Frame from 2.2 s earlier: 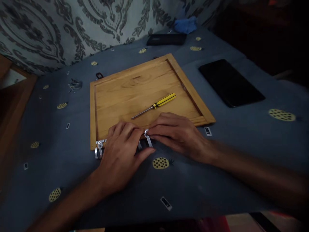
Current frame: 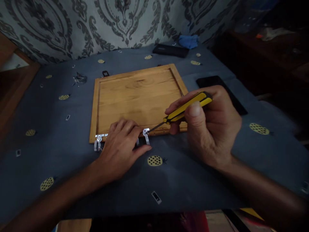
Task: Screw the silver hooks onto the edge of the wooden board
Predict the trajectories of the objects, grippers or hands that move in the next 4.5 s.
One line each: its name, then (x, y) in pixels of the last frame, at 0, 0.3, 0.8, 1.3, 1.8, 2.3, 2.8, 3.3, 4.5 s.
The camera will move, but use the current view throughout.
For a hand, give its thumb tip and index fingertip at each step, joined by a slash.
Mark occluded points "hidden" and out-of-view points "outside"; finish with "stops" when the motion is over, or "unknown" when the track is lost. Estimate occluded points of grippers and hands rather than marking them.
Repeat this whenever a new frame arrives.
yellow and black screwdriver: (180, 113) (177, 115) (148, 108) (153, 110) (153, 113) (147, 115) (145, 117) (142, 119) (149, 115)
right hand: (188, 102)/(182, 107) (180, 110)/(173, 109) (137, 111)/(139, 110) (146, 106)/(144, 104) (143, 114)/(159, 109) (142, 114)/(161, 111) (139, 119)/(147, 112) (139, 124)/(140, 115) (144, 117)/(153, 108)

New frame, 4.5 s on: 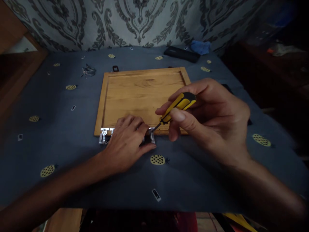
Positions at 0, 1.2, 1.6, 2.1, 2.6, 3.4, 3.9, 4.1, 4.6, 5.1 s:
yellow and black screwdriver: (172, 111) (177, 113) (174, 110) (194, 105) (199, 105) (189, 109) (189, 109) (189, 110) (207, 105) (192, 108)
right hand: (167, 112)/(175, 104) (171, 117)/(165, 103) (165, 116)/(161, 101) (183, 100)/(196, 105) (190, 96)/(206, 105) (174, 106)/(193, 106) (179, 111)/(183, 104) (183, 112)/(177, 98) (192, 103)/(212, 104) (183, 109)/(195, 111)

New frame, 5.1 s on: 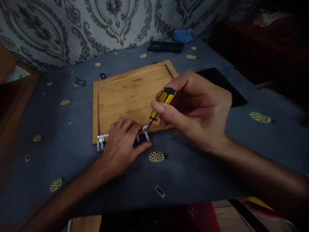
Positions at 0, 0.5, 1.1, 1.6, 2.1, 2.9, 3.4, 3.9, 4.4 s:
yellow and black screwdriver: (160, 105) (154, 110) (159, 110) (182, 96) (165, 104) (167, 104) (162, 113) (162, 113) (178, 98)
right hand: (148, 109)/(167, 107) (148, 120)/(144, 104) (151, 116)/(144, 104) (168, 92)/(193, 97) (149, 106)/(172, 107) (150, 111)/(163, 105) (148, 122)/(158, 116) (149, 123)/(154, 115) (162, 101)/(186, 102)

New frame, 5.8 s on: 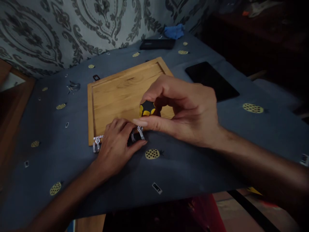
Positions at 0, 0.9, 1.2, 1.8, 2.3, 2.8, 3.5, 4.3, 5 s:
yellow and black screwdriver: (146, 111) (155, 105) (151, 107) (146, 112) (142, 112) (157, 97) (147, 108) (145, 114) hidden
right hand: (132, 123)/(144, 112) (134, 111)/(162, 107) (133, 112)/(156, 110) (134, 121)/(151, 117) (133, 123)/(145, 118) (140, 104)/(171, 105) (136, 110)/(150, 112) (130, 127)/(154, 120) unknown

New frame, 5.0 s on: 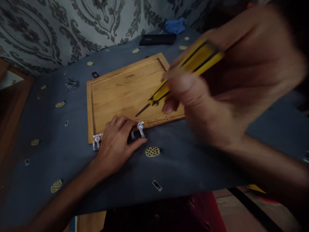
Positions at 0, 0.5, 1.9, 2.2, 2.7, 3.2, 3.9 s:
yellow and black screwdriver: hidden (150, 98) (161, 87) (154, 96) (149, 98) stops
left hand: (147, 137)/(139, 125) (146, 136)/(139, 126) (146, 137)/(138, 125) (147, 141)/(137, 125) (145, 139)/(136, 126) (147, 143)/(135, 127) (145, 138)/(137, 125)

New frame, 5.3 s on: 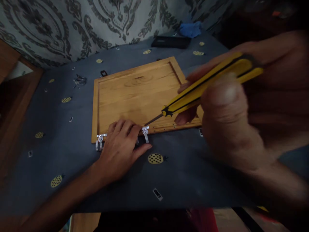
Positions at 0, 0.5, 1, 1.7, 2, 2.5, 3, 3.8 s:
yellow and black screwdriver: (196, 94) (166, 109) (160, 113) (158, 114) (160, 120) (157, 119) (157, 118) (151, 123)
left hand: (150, 143)/(142, 130) (150, 143)/(143, 129) (150, 142)/(143, 129) (150, 142)/(144, 129) (150, 142)/(144, 128) (150, 141)/(142, 133) (149, 141)/(143, 131) (159, 125)/(154, 115)
right hand: (186, 90)/(186, 86) (154, 112)/(160, 114) (149, 121)/(152, 117) (146, 124)/(146, 114) (150, 129)/(147, 122) (144, 125)/(157, 123) (146, 127)/(148, 120) (159, 133)/(161, 117)

